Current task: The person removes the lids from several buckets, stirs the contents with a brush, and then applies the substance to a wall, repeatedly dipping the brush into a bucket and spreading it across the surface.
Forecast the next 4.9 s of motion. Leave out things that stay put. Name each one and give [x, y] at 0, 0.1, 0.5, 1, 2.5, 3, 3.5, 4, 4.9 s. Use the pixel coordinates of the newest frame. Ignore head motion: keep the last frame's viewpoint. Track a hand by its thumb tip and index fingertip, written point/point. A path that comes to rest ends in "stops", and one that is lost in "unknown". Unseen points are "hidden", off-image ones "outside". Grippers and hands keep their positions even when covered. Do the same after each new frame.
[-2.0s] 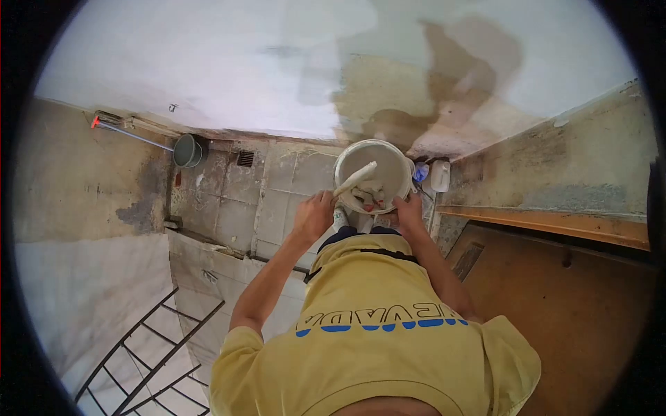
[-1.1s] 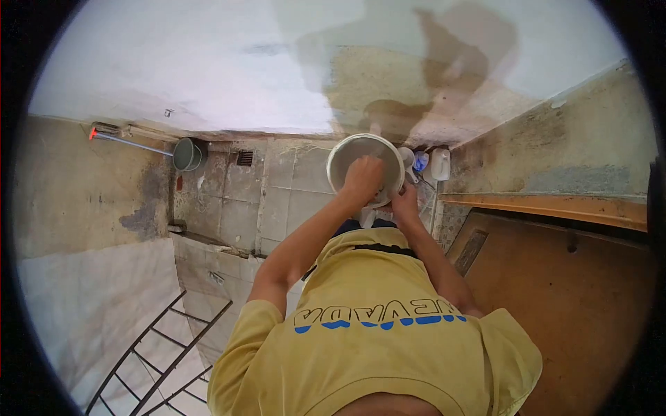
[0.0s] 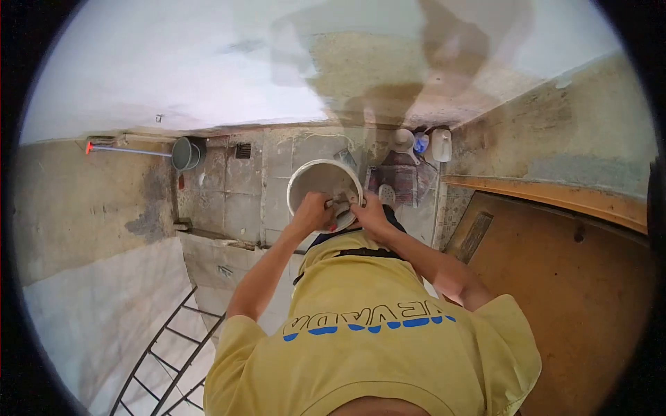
white plastic bucket: [325, 194] [319, 199] [311, 194] [328, 183] [344, 148] [344, 146] [318, 132] [313, 106] [327, 135]
wide paint brush: [335, 198] [330, 202] [302, 202] [328, 171] [311, 161] [309, 160] [282, 138] [249, 101] [292, 151]
left hand: [332, 206]/[329, 201] [325, 210]/[322, 207] [308, 221]/[303, 207] [324, 207]/[329, 185] [290, 169]/[296, 168] [284, 169]/[290, 166] [258, 157]/[267, 151] [241, 121]/[241, 112] [274, 171]/[286, 157]
right hand: [351, 202]/[351, 189] [346, 206]/[346, 193] [338, 201]/[335, 189] [355, 195]/[352, 186] [367, 159]/[366, 151] [365, 155]/[364, 148] [338, 141]/[341, 137] [331, 118]/[335, 116] [351, 145]/[353, 138]

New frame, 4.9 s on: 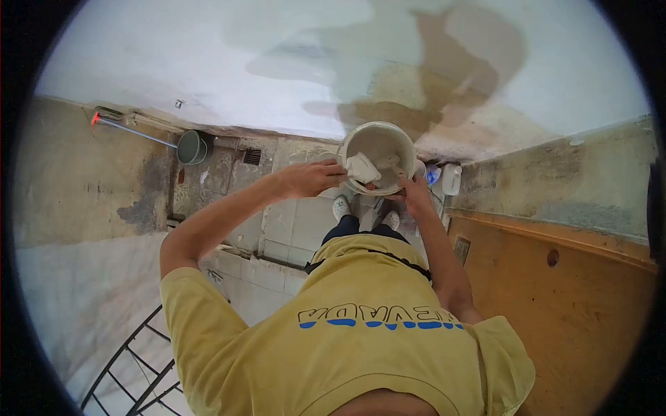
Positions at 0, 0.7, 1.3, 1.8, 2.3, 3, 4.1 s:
white plastic bucket: [377, 159] [394, 171] [399, 163] [399, 163] [418, 175] [450, 197] [441, 199]
wide paint brush: [353, 170] [346, 176] [376, 143] [346, 149] [347, 99] [298, 71] [323, 72]
left hand: [330, 185]/[345, 174] [312, 198]/[323, 189] [359, 150]/[359, 141] [325, 132]/[327, 133] [322, 107]/[328, 103] [301, 90]/[295, 83] [327, 93]/[321, 82]
right hand: [400, 173]/[399, 166] [418, 186]/[416, 177] [419, 177]/[417, 174] [422, 176]/[419, 171] [436, 192]/[434, 188] [460, 216]/[459, 212] [451, 216]/[449, 213]

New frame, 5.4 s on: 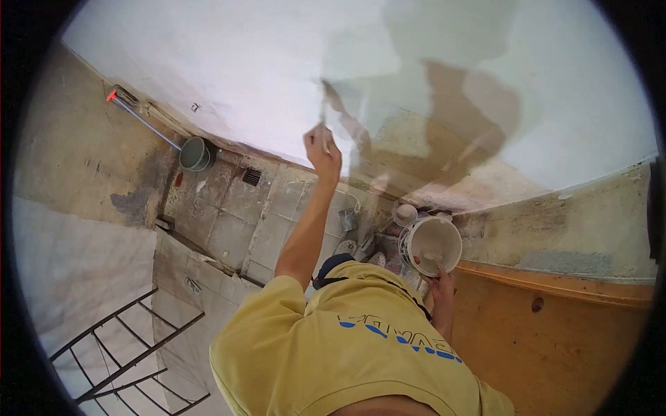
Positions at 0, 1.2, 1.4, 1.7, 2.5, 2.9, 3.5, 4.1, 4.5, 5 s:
white plastic bucket: [431, 245] [385, 236] [372, 230] [381, 236] [420, 246] [413, 232] [417, 254] [419, 239] [406, 221] [394, 222]
wide paint brush: [324, 106] [286, 99] [265, 99] [322, 99] [284, 99] [345, 108] [303, 97] [371, 131] [398, 201] [376, 213]
left hand: [329, 130]/[324, 121] [275, 112]/[277, 104] [267, 115]/[265, 108] [333, 120]/[326, 110] [275, 109]/[278, 102] [350, 129]/[347, 120] [291, 108]/[293, 102] [358, 145]/[357, 136] [365, 183]/[370, 183] [350, 214]/[355, 205]
right hand: [439, 263]/[439, 260] [391, 255]/[390, 251] [378, 252]/[378, 249] [388, 259]/[388, 254] [425, 263]/[425, 259] [418, 249]/[419, 246] [421, 270]/[423, 265] [423, 259]/[424, 256] [417, 243]/[419, 238] [408, 244]/[413, 233]

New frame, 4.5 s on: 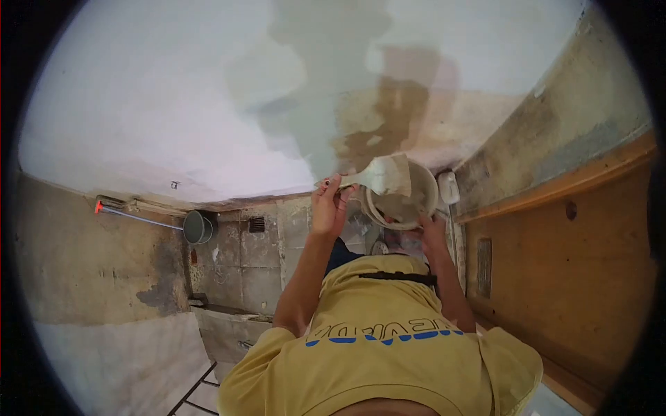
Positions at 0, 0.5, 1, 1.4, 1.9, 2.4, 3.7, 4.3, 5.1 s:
white plastic bucket: [400, 194] [387, 200] [382, 207] [376, 209] [380, 213] [383, 205] [386, 198] [384, 200] [381, 205]
wide paint brush: [375, 177] [362, 198] [368, 213] [377, 200] [381, 208] [368, 209] [251, 134] [253, 129] [273, 121]
left hand: [335, 175]/[341, 173] [337, 211]/[339, 201] [344, 226]/[343, 222] [373, 213]/[370, 210] [365, 226]/[368, 215] [343, 236]/[342, 222] [250, 152]/[251, 155] [251, 152]/[253, 155] [289, 134]/[292, 139]
right hand: [420, 209]/[421, 204] [410, 214]/[410, 201] [406, 223]/[406, 207] [399, 224]/[404, 206] [403, 228]/[408, 210] [403, 219]/[404, 210] [406, 208]/[406, 202] [403, 210]/[404, 204] [402, 212]/[402, 207]

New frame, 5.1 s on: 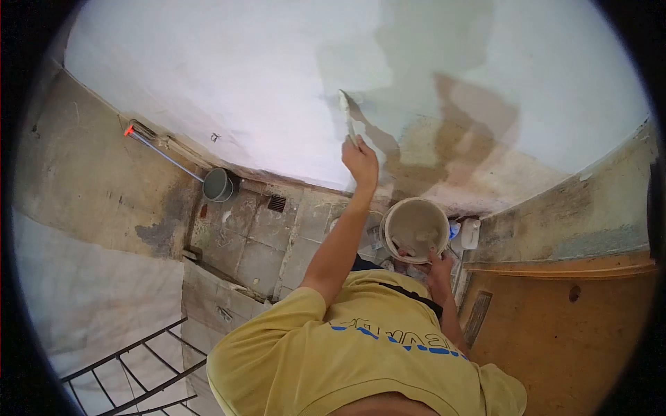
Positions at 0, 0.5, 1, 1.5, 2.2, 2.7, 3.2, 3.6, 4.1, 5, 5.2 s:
white plastic bucket: [415, 231] [418, 235] [416, 233] [416, 237] [424, 241] [417, 238] [412, 237] [421, 241] [418, 235] [420, 240] [426, 241]
wide paint brush: [348, 115] [383, 129] [302, 111] [326, 115] [384, 127] [312, 124] [338, 142] [342, 115] [347, 114] [343, 122] [341, 116]
left hand: [359, 134]/[359, 139] [370, 143]/[369, 141] [288, 126]/[289, 127] [335, 132]/[336, 140] [367, 142]/[367, 144] [299, 146]/[303, 146] [351, 165]/[353, 166] [343, 132]/[341, 139] [354, 134]/[349, 140] [337, 141]/[333, 141] [333, 133]/[331, 135]
right hand: [433, 244]/[433, 239] [431, 252]/[435, 243] [431, 247]/[433, 241] [432, 252]/[434, 245] [438, 257]/[442, 251] [431, 253]/[434, 247] [427, 251]/[429, 245] [435, 254]/[439, 250] [433, 248]/[436, 244] [434, 256]/[437, 251] [439, 257]/[441, 252]

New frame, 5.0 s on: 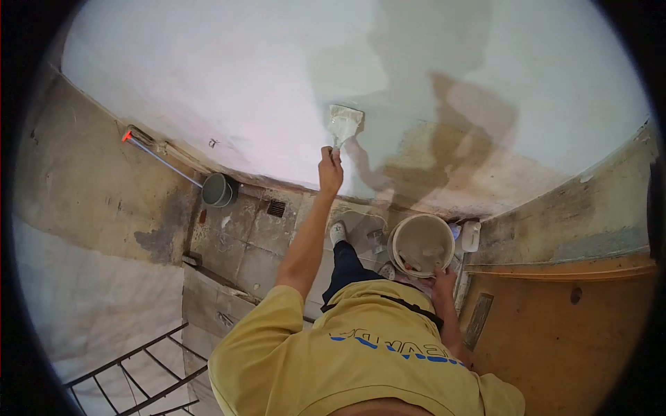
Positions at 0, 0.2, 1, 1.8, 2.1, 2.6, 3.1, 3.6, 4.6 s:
wide paint brush: [342, 128] [340, 121] [341, 142] [354, 130] [304, 116] [366, 127] [339, 119] [327, 119] [314, 115]
left hand: [337, 148]/[333, 147] [332, 139]/[330, 141] [340, 159]/[338, 164] [339, 153]/[338, 149] [298, 140]/[298, 140] [370, 151]/[370, 151] [329, 142]/[329, 140] [329, 142]/[330, 145] [318, 140]/[319, 142]

